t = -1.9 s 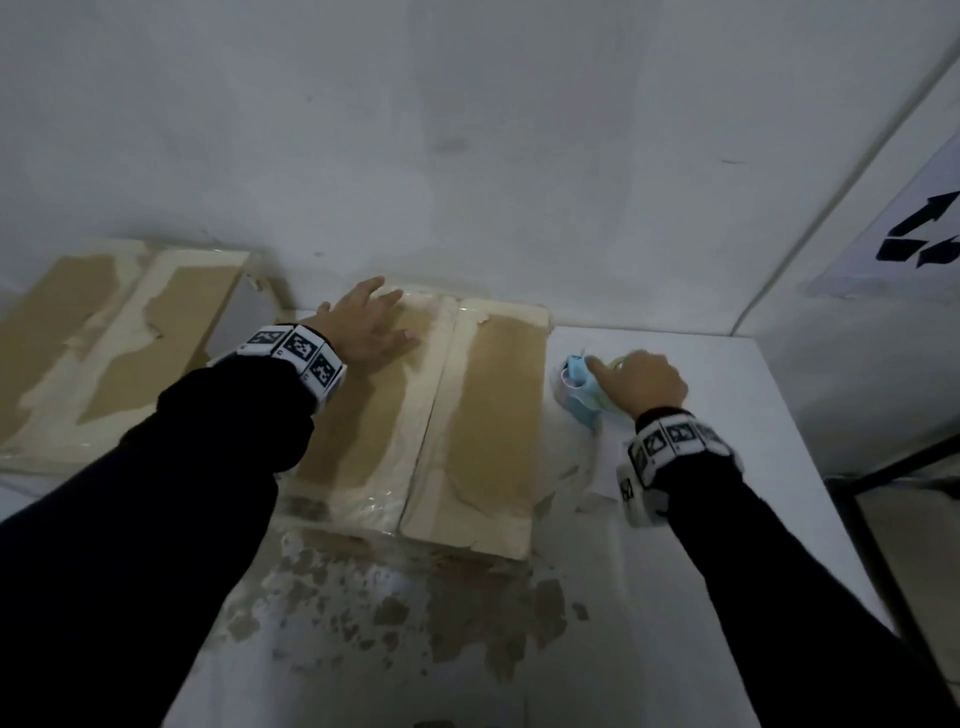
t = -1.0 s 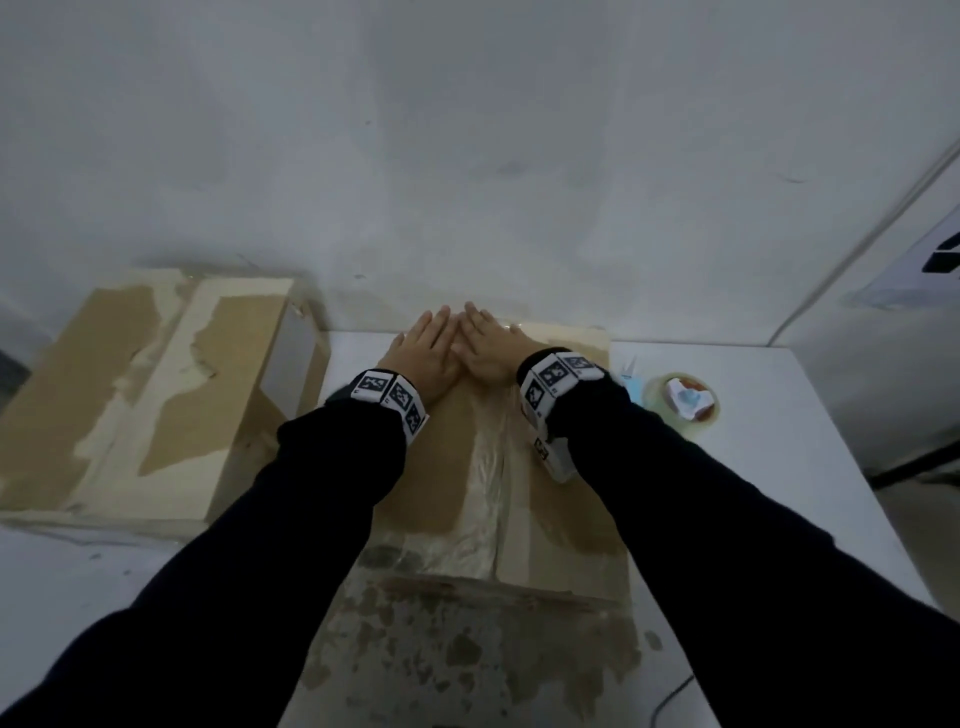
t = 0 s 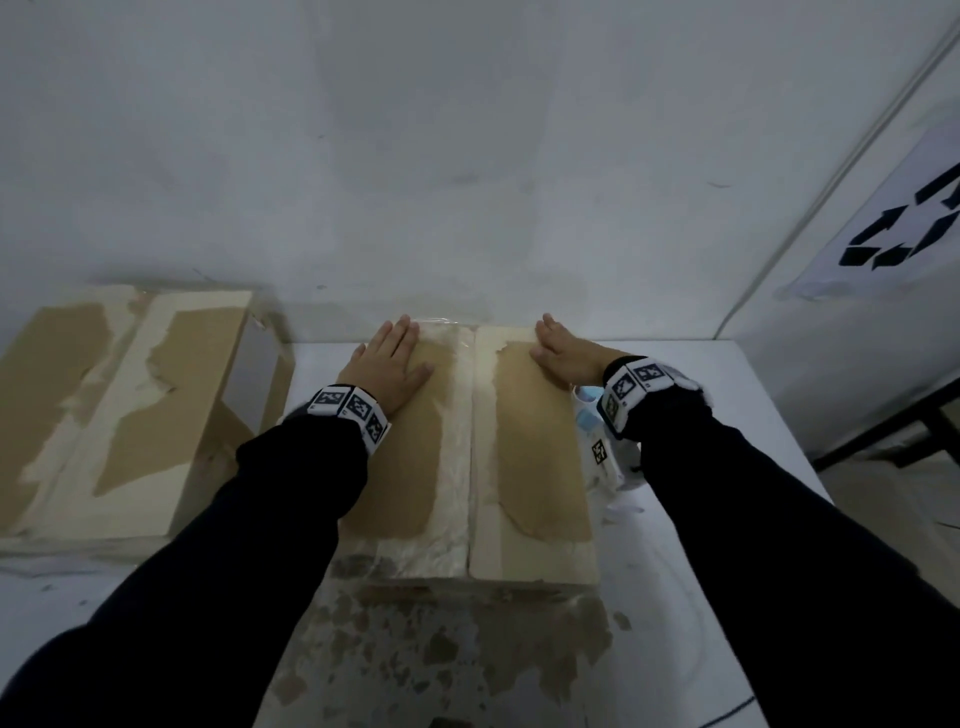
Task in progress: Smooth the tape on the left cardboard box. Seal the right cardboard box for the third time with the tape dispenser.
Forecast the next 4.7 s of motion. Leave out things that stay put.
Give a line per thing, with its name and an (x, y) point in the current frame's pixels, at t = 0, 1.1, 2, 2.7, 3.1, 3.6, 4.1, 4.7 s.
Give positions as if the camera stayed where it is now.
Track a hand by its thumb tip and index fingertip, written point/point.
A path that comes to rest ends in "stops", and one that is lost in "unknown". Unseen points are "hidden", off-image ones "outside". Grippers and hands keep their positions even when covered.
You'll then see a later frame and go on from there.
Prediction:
blue tape dispenser with clear tape roll: (590, 411) (590, 411) (640, 399) (605, 358) (574, 443) (493, 508) (400, 526) (395, 538)
left hand: (428, 362)/(412, 324) (423, 376)/(400, 334) (424, 447)/(402, 400) (415, 395)/(435, 408) (407, 519)/(427, 507) (367, 565)/(373, 569) (346, 612)/(322, 568) (320, 610)/(327, 570)
right hand: (534, 353)/(544, 325) (563, 351)/(574, 346) (632, 456)/(629, 461) (577, 481)/(589, 481) (511, 555)/(528, 543) (492, 581)/(512, 589) (439, 597)/(461, 597) (431, 601)/(455, 604)

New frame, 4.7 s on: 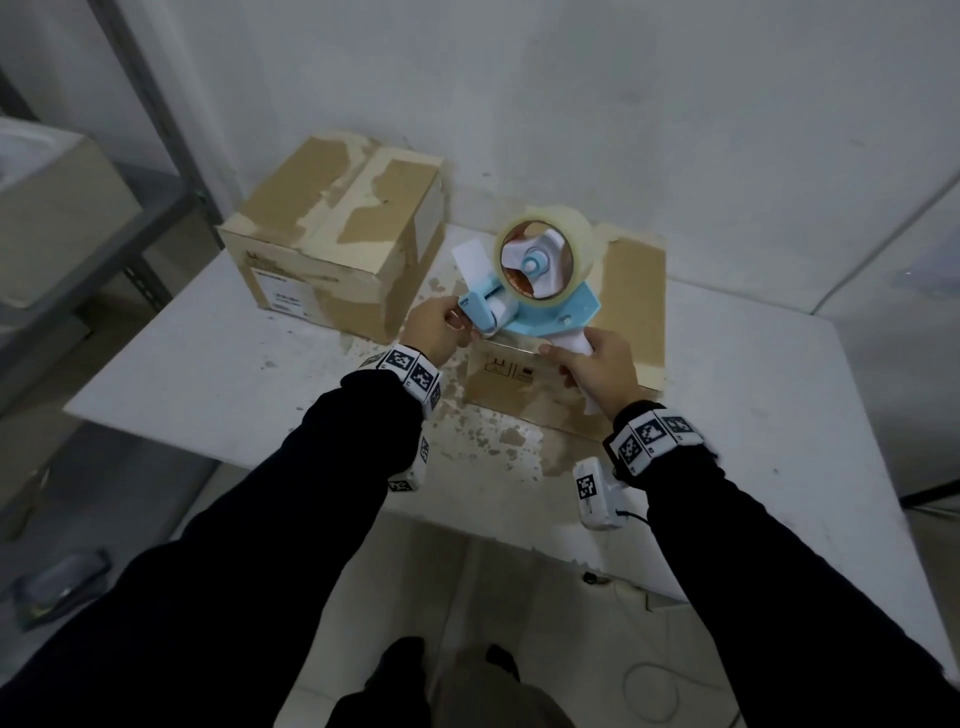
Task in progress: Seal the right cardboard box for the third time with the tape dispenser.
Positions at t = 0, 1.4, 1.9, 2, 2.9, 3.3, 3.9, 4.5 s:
blue tape dispenser with clear tape roll: (534, 285) (549, 301) (577, 301) (576, 300) (700, 323) (702, 334) (742, 346) (786, 361)
left hand: (463, 338)/(471, 320) (473, 342)/(473, 333) (500, 341)/(506, 332) (506, 346)/(509, 331) (517, 340)/(519, 331) (550, 341)/(542, 327) (610, 367)/(601, 339) (614, 366)/(605, 336)
right hand: (541, 344)/(555, 351) (578, 365)/(587, 359) (609, 363)/(613, 361) (607, 365)/(615, 361) (717, 387)/(737, 389) (730, 392)/(750, 392) (767, 402)/(790, 393) (791, 420)/(813, 419)

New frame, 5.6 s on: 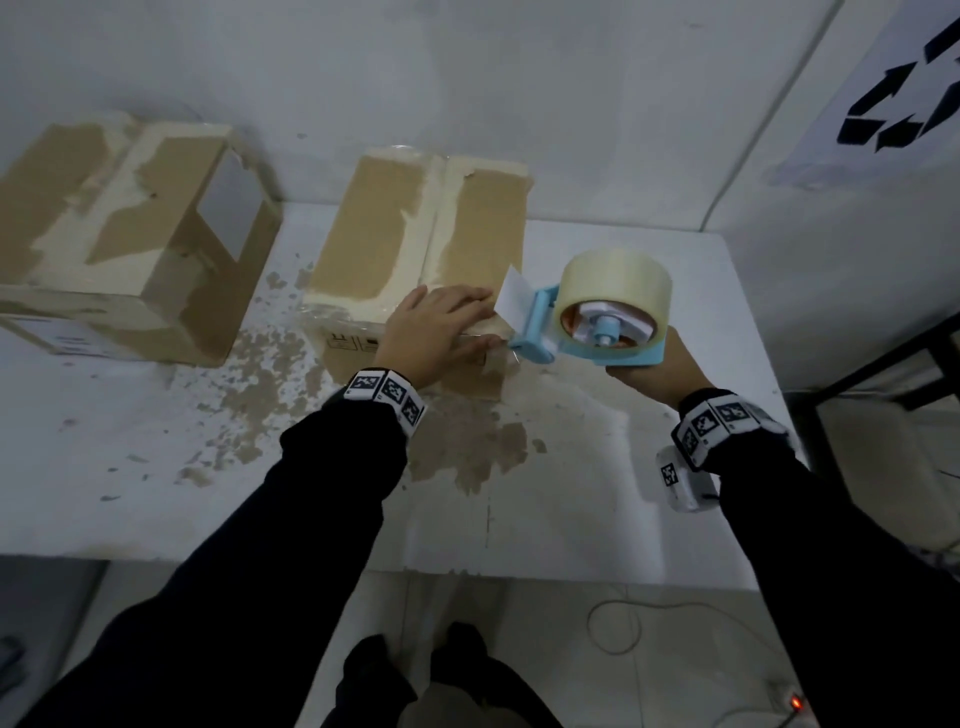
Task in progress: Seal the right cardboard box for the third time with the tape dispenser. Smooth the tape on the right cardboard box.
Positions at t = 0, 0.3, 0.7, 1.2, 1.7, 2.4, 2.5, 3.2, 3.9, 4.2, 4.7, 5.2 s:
blue tape dispenser with clear tape roll: (598, 317) (597, 315) (603, 324) (601, 321) (617, 337) (608, 334) (606, 337) (629, 397) (592, 324) (591, 345) (595, 337) (595, 337)
left hand: (496, 336)/(487, 307) (495, 335)/(488, 305) (496, 335)/(494, 302) (501, 336)/(494, 305) (503, 339)/(495, 306) (503, 340)/(489, 311) (503, 341)/(489, 313) (502, 335)/(485, 298) (504, 335)/(487, 294) (501, 336)/(486, 294) (387, 278)/(383, 242) (334, 314)/(362, 284)
right hand: (612, 366)/(617, 361) (609, 365)/(611, 360) (599, 395)/(618, 395) (607, 395)/(621, 392) (605, 413)/(622, 413) (627, 393)/(632, 388) (628, 393)/(632, 386) (638, 468)/(643, 464) (572, 374)/(597, 362) (559, 372)/(594, 382) (457, 285)/(463, 258) (396, 329)/(405, 310)

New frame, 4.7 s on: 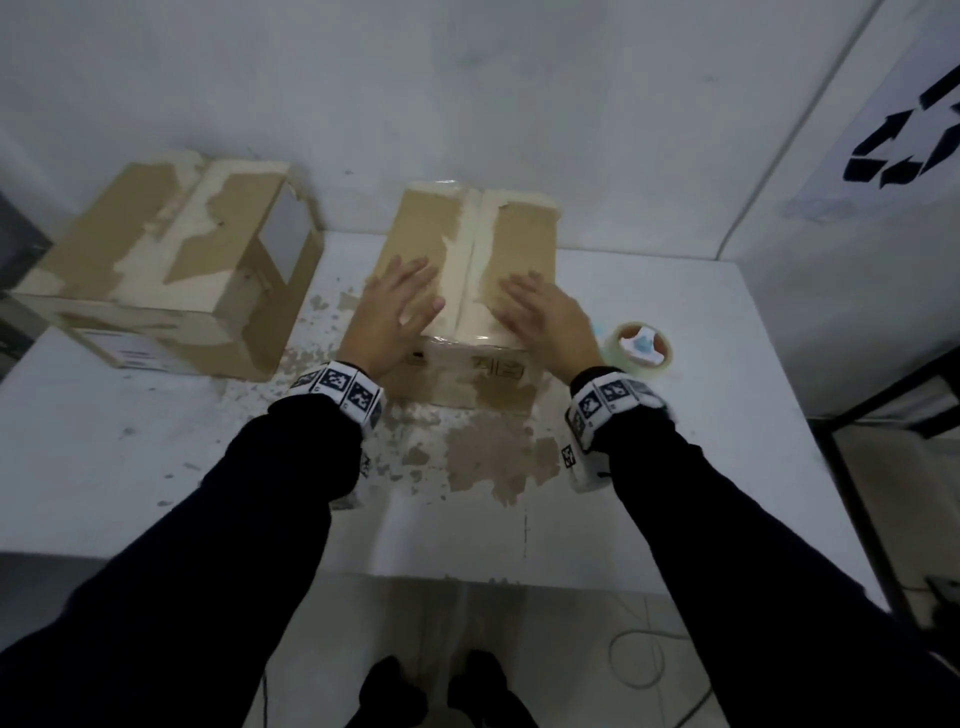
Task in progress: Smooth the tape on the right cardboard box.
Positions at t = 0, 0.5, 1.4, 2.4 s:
cardboard box with torn patches and printed symbols: (466, 290) (466, 290) (466, 290) (403, 271)
left hand: (442, 298)/(436, 266) (387, 331)/(412, 304) (379, 330)/(412, 301) (316, 309)/(306, 300)
right hand: (504, 305)/(506, 281) (446, 345)/(450, 328) (475, 350)/(461, 318) (455, 302)/(501, 275)

